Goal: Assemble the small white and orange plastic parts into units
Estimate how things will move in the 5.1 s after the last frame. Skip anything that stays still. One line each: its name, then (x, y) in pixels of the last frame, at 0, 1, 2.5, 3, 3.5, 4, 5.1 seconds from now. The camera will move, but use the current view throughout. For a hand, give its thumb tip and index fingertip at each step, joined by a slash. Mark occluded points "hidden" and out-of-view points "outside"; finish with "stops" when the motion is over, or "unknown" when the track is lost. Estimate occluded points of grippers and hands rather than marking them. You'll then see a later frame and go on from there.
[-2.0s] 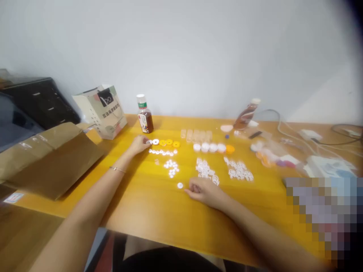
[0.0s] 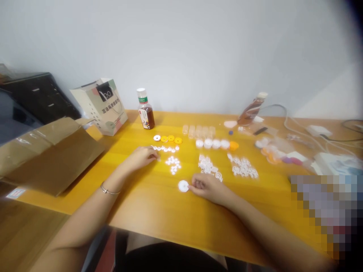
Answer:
left hand: (155, 157)/(158, 159) (158, 159)/(159, 160) (184, 183)/(186, 183) (184, 187)/(185, 187) (184, 186)/(187, 185) (181, 188)/(187, 185) (186, 183)/(185, 184)
right hand: (190, 186)/(197, 189) (191, 186)/(197, 189) (186, 181)/(186, 185) (187, 191)/(186, 183) (187, 190)/(184, 185) (187, 188)/(183, 185) (188, 189)/(179, 185)

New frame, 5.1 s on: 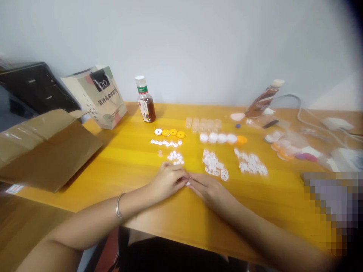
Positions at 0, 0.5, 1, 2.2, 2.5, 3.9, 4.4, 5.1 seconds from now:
white plastic disc: (188, 182) (192, 177) (191, 172) (189, 177) (189, 178) (191, 171) stops
left hand: (189, 179)/(188, 180) (187, 178)/(190, 176) (176, 170)/(178, 170) (184, 176)/(186, 177) (182, 177)/(187, 178) (176, 167)/(176, 169) (179, 171)/(182, 169) (182, 180)/(189, 179)
right hand: (191, 186)/(182, 182) (189, 182)/(189, 175) (191, 176)/(190, 167) (189, 182)/(184, 169) (190, 184)/(184, 171) (192, 176)/(191, 165) (192, 177)/(190, 165) (192, 180)/(189, 167)

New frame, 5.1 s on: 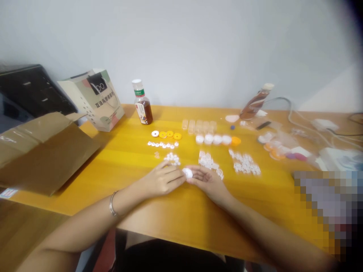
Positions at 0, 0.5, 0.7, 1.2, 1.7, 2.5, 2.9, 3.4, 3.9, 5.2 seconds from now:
orange round cap: (235, 141) (235, 141) (235, 141) (235, 141) (235, 141) (235, 141) (239, 137) (210, 137) (180, 160) (187, 177)
left hand: (179, 181)/(186, 180) (178, 178)/(186, 177) (182, 173)/(182, 163) (187, 179)/(183, 175) (187, 178)/(184, 175) (211, 149)/(213, 145) (238, 143)/(239, 140) (211, 142)/(218, 133) (177, 163)/(183, 155) (183, 179)/(196, 172)
right hand: (188, 180)/(185, 168) (189, 180)/(186, 167) (188, 179)/(187, 168) (188, 182)/(185, 170) (187, 181)/(185, 169) (187, 187)/(183, 172) (186, 188)/(182, 174) (187, 186)/(183, 171) (190, 175)/(189, 164) (188, 181)/(183, 171)

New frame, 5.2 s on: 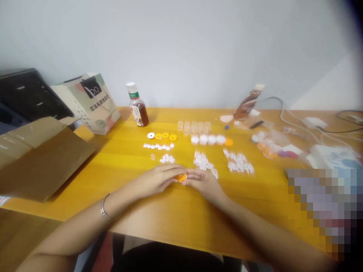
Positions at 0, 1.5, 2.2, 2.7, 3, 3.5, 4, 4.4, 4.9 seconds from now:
white plastic disc: (185, 178) (182, 184) (185, 177) (184, 178) (183, 180) (180, 183) (179, 182) (179, 184) (180, 181)
left hand: (178, 180)/(190, 172) (178, 184)/(185, 177) (174, 180)/(182, 175) (176, 184)/(181, 170) (177, 184)/(183, 172) (178, 182)/(183, 173) (178, 177)/(182, 177) (178, 180)/(182, 178) (178, 178)/(179, 177)
right hand: (183, 182)/(178, 172) (183, 185)/(177, 178) (187, 184)/(183, 169) (183, 183)/(180, 167) (182, 184)/(180, 169) (182, 185)/(176, 176) (182, 181)/(177, 179) (182, 183)/(176, 179) (182, 185)/(177, 175)

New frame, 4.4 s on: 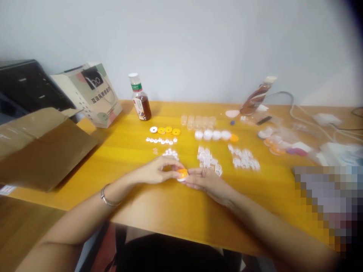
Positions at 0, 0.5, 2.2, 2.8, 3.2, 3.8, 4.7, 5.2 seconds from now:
white plastic disc: (183, 178) (184, 175) (187, 174) (186, 176) (187, 178) (188, 176) (189, 167) (188, 169)
orange round cap: (183, 173) (181, 171) hidden hidden hidden hidden (178, 164) (183, 165)
left hand: (181, 175)/(185, 172) (182, 172)/(182, 172) (180, 174)/(184, 173) (178, 176)/(182, 174) (179, 176)/(183, 177) (179, 180)/(189, 175) (176, 166)/(182, 158) (181, 172)/(187, 161)
right hand: (186, 177)/(179, 173) (185, 179)/(180, 170) (187, 177)/(185, 165) (186, 178)/(189, 169) (186, 179)/(190, 169) (188, 177)/(191, 169) (189, 173)/(187, 162) (188, 174)/(184, 164)

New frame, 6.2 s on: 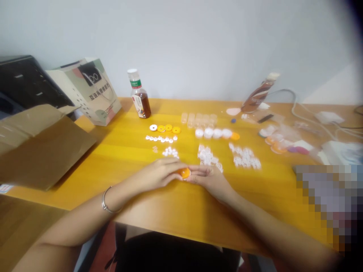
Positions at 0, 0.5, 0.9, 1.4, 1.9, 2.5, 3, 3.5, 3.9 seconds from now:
orange round cap: (185, 173) (183, 172) (183, 173) (181, 178) (183, 177) (182, 180) stops
small white plastic clip: hidden hidden hidden (231, 145) (222, 147) (207, 151) stops
left hand: (183, 177)/(190, 170) (184, 179)/(190, 167) (186, 181)/(190, 169) (180, 181)/(188, 171) (189, 184)/(192, 171) (200, 165)/(199, 166) (204, 171)/(203, 170) (202, 169)/(204, 168) (202, 169)/(203, 170)
right hand: (186, 177)/(182, 168) (187, 176)/(183, 167) (188, 175)/(190, 165) (230, 143)/(234, 146) unknown

